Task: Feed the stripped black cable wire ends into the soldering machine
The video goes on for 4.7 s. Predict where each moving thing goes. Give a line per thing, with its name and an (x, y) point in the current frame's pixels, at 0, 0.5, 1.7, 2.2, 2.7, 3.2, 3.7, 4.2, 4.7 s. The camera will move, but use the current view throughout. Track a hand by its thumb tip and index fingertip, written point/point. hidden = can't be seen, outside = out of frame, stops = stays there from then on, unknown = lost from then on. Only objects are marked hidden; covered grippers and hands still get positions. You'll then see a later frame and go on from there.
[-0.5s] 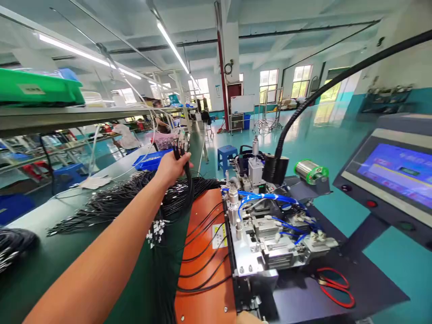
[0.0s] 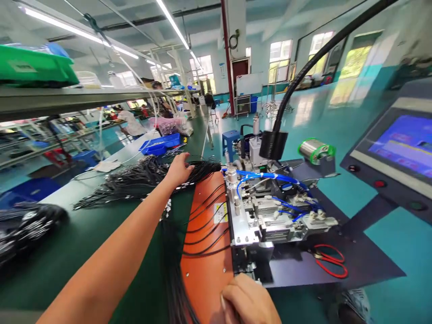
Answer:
black cable with stripped colored wires: hidden outside (196, 266) (202, 266) stops
left hand: (194, 164)/(191, 159) (178, 293)/(190, 296) (249, 282)/(255, 282) (251, 282)/(255, 286) (247, 274)/(251, 281) (247, 274)/(250, 282) stops
right hand: (227, 300)/(224, 311) outside (261, 284)/(259, 277) (272, 286)/(270, 273) (265, 278)/(262, 270) (259, 272)/(254, 272) (260, 279)/(253, 273) (256, 280)/(250, 288) (261, 263)/(263, 283)

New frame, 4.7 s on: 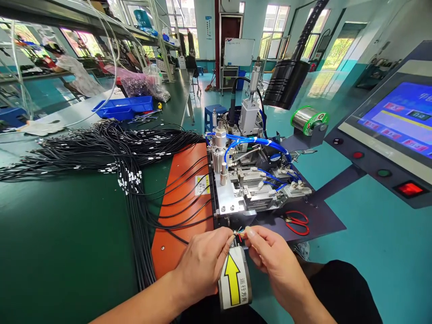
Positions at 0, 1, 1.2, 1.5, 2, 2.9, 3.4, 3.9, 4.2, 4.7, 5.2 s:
left hand: (232, 242)/(234, 247) (231, 240)/(233, 248) (232, 240)/(234, 248) (228, 242)/(234, 237) (220, 242)/(232, 238) (219, 242)/(231, 239) (220, 240)/(230, 239) (218, 241)/(230, 237) (220, 242)/(228, 238) stops
right hand: (247, 228)/(246, 245) (244, 227)/(240, 237) (243, 227)/(240, 238) (245, 226)/(241, 238) (240, 226)/(237, 236) (240, 225)/(238, 236) (240, 226)/(237, 236) (239, 225)/(238, 236) (239, 226)/(237, 237) (242, 226)/(236, 229) (240, 226)/(238, 234)

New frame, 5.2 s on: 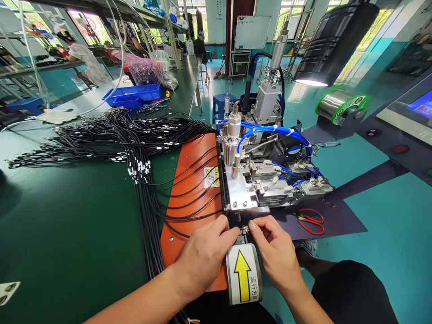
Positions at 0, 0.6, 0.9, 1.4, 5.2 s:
black cable with stripped colored wires: (180, 235) (181, 235) (181, 235) (180, 235) (202, 221)
left hand: (231, 237)/(239, 234) (232, 237)/(239, 234) (231, 238)/(240, 233) (231, 239)/(239, 234) (156, 287)/(174, 282)
right hand: (251, 222)/(248, 230) (249, 229)/(249, 242) (253, 227)/(251, 239) (250, 222)/(249, 232) unknown

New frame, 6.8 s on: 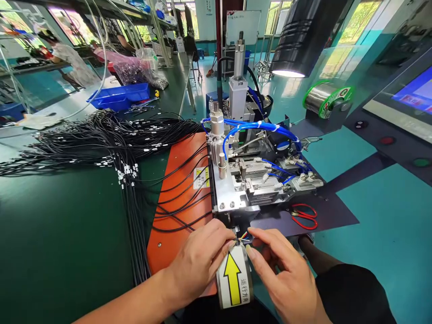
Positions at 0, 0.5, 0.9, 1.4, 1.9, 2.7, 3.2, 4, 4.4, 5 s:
left hand: (231, 243)/(237, 245) (230, 241)/(235, 243) (230, 241)/(234, 243) (230, 241)/(234, 244) (230, 241)/(234, 245) (231, 241)/(234, 244) (219, 242)/(232, 241) (219, 239)/(232, 235) stops
right hand: (254, 250)/(248, 233) (254, 255)/(245, 237) (244, 241)/(238, 247) (253, 234)/(248, 229) (250, 232)/(244, 233) (246, 229)/(243, 240) (244, 227)/(243, 240) (242, 223)/(241, 235) stops

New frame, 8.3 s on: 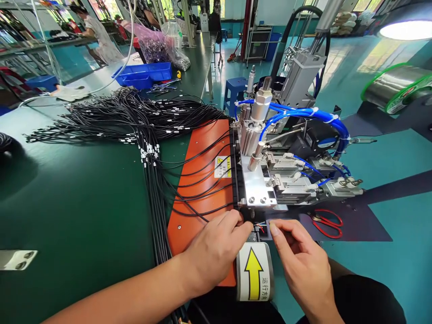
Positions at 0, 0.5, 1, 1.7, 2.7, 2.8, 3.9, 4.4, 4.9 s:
right hand: (272, 229)/(269, 229) (272, 233)/(265, 227) (276, 232)/(271, 231) (265, 228)/(262, 234) (271, 226)/(265, 227) (270, 226)/(265, 229) (268, 222)/(265, 228) (268, 222)/(266, 228) (267, 228)/(267, 235)

